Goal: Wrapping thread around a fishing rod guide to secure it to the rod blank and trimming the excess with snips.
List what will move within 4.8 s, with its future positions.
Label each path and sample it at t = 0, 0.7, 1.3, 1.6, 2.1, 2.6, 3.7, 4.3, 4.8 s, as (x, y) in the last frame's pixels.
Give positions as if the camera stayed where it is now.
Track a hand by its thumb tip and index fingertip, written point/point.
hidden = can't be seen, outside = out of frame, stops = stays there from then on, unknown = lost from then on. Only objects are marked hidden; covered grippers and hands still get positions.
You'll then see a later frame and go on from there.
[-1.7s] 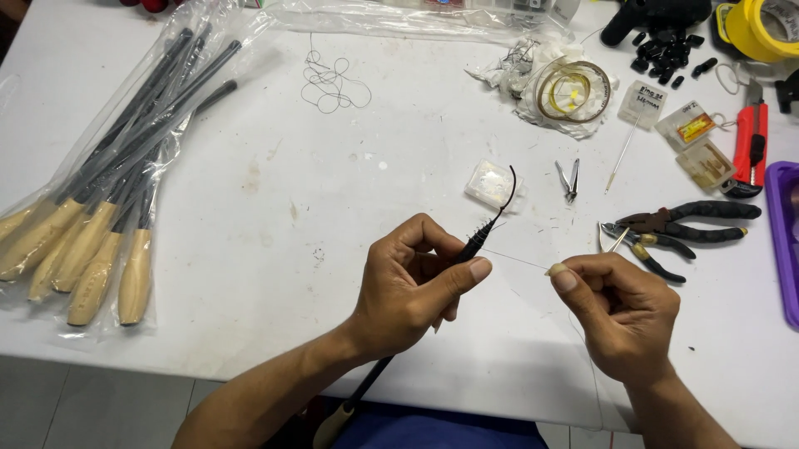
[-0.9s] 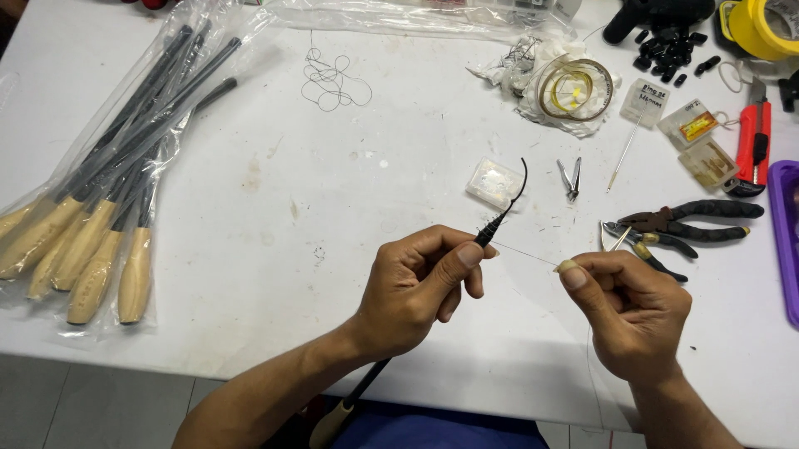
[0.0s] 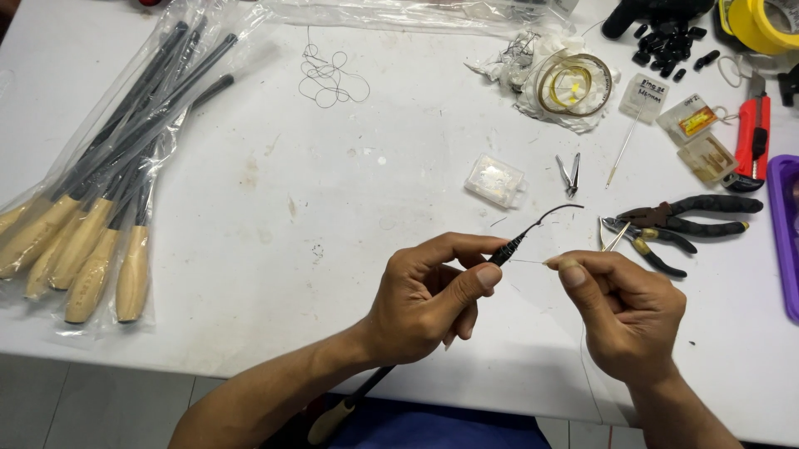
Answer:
black fishing rod with wooden handle: (498, 257) (495, 278) (479, 261) (490, 251) (469, 248) (492, 252) (487, 262) stops
thin wrapping thread: (529, 262) (520, 301) (524, 264) (528, 262) (521, 265) (529, 267) stops
left hand: (492, 274)/(507, 248) (508, 283)/(512, 256) (499, 278)/(483, 256) (483, 265)/(489, 266) (488, 264)/(467, 250) (484, 268)/(493, 261) (495, 280)/(478, 282) (491, 274)/(499, 280) (497, 281)/(485, 285)
right hand: (568, 267)/(560, 264) (546, 331)/(538, 317) (566, 285)/(564, 276) (570, 279)/(567, 271) (570, 296)/(566, 292) (573, 286)/(569, 281) (575, 288)/(572, 281) (576, 289)/(573, 285) (569, 290)/(566, 285)

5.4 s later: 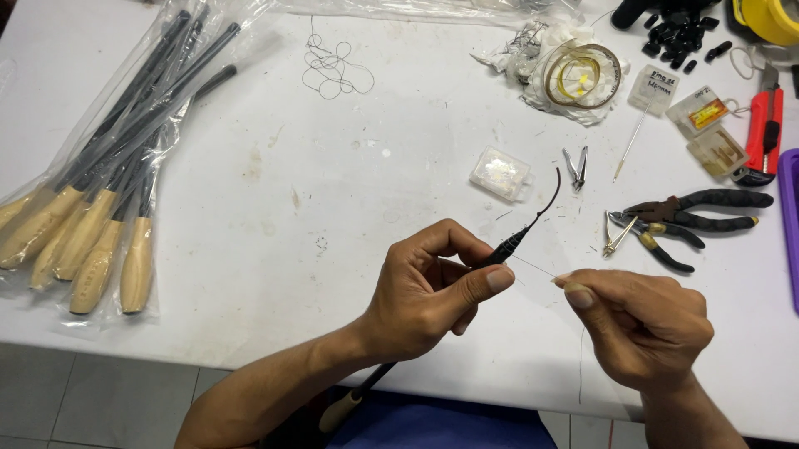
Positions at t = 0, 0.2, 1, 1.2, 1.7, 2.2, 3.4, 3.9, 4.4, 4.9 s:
left hand: (505, 277)/(484, 270) (496, 265)/(500, 269) (500, 266)/(486, 250) (500, 270)/(494, 259) (498, 270)/(517, 264) (499, 276)/(491, 268) (506, 277)/(490, 263) (502, 277)/(489, 270) stops
right hand: (576, 285)/(571, 282) (577, 285)/(574, 281) (572, 299)/(569, 292) (579, 293)/(577, 286) (583, 289)/(580, 284) (576, 289)/(576, 285) (582, 289)/(580, 284) (585, 292)/(583, 286) (590, 301)/(592, 293) (584, 299)/(583, 291)

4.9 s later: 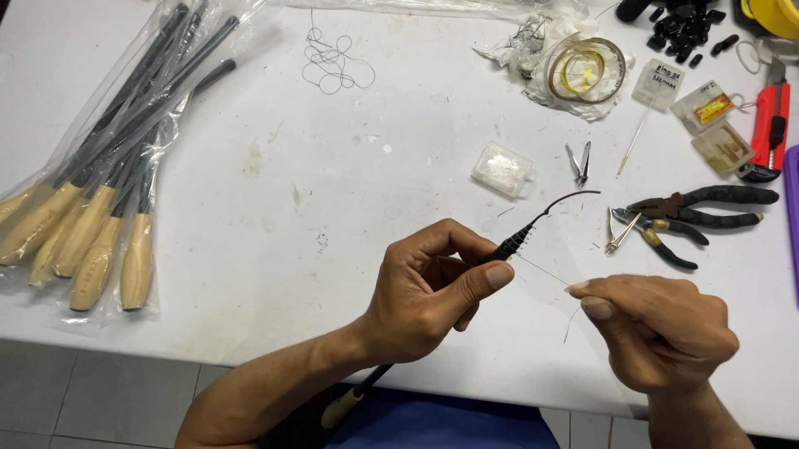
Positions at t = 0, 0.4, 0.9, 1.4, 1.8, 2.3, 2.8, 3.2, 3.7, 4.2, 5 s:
black fishing rod with wooden handle: (499, 254) (503, 259) (505, 248) (491, 248) (497, 244) (493, 249) (486, 247) (480, 244) (490, 238) (488, 252) (485, 250)
left hand: (503, 274)/(489, 267) (503, 278)/(494, 270) (495, 263)/(506, 260) (497, 269)/(481, 265) (492, 259)/(499, 260) (496, 267)/(484, 263) (499, 271)/(479, 260) (501, 264)/(471, 252) (486, 254)/(495, 257) (499, 273)/(475, 265) (498, 270)/(477, 257)
right hand: (587, 296)/(586, 289) (573, 292)/(570, 285) (575, 286)/(571, 280) (589, 280)/(584, 280) (588, 281)/(584, 279) (591, 280)/(587, 280) (594, 279)/(590, 281) (608, 293)/(610, 288) (594, 279)/(590, 280) stops

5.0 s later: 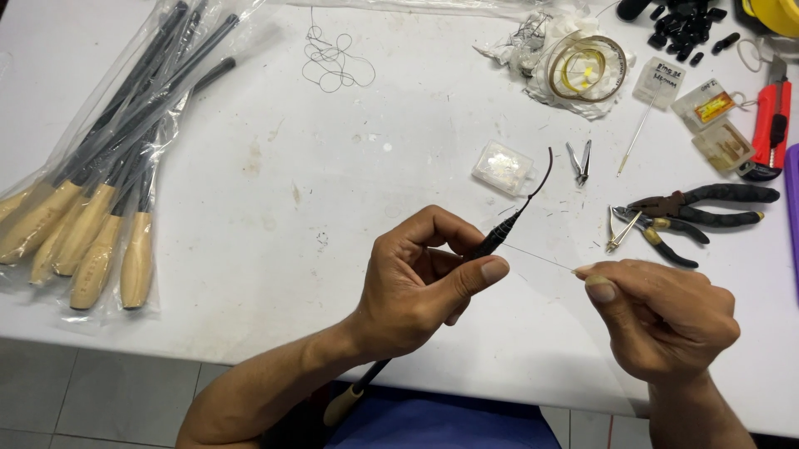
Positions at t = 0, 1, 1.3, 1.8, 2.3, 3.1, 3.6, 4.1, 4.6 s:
black fishing rod with wooden handle: (486, 247) (484, 251) (493, 238) (493, 239) (495, 240) (490, 254) (498, 253) (482, 264) (479, 264)
thin wrapping thread: (539, 257) (537, 259) (543, 256) (542, 257) (542, 258) (536, 263) (541, 267) (533, 273) (532, 274)
left hand: (499, 267)/(477, 254) (499, 272)/(482, 256) (480, 247)/(505, 259) (482, 249)/(507, 261) (483, 251)/(510, 259) (503, 275)/(495, 253) (501, 273)/(507, 260) (510, 277)/(508, 272) (507, 274)/(504, 276)
right hand: (596, 276)/(593, 280) (593, 276)/(591, 278) (596, 275)/(593, 281) (593, 277)/(590, 278) (592, 276)/(588, 279) (588, 279)/(584, 281) (585, 281)/(580, 282) (569, 283)/(565, 281) (562, 281)/(558, 281)

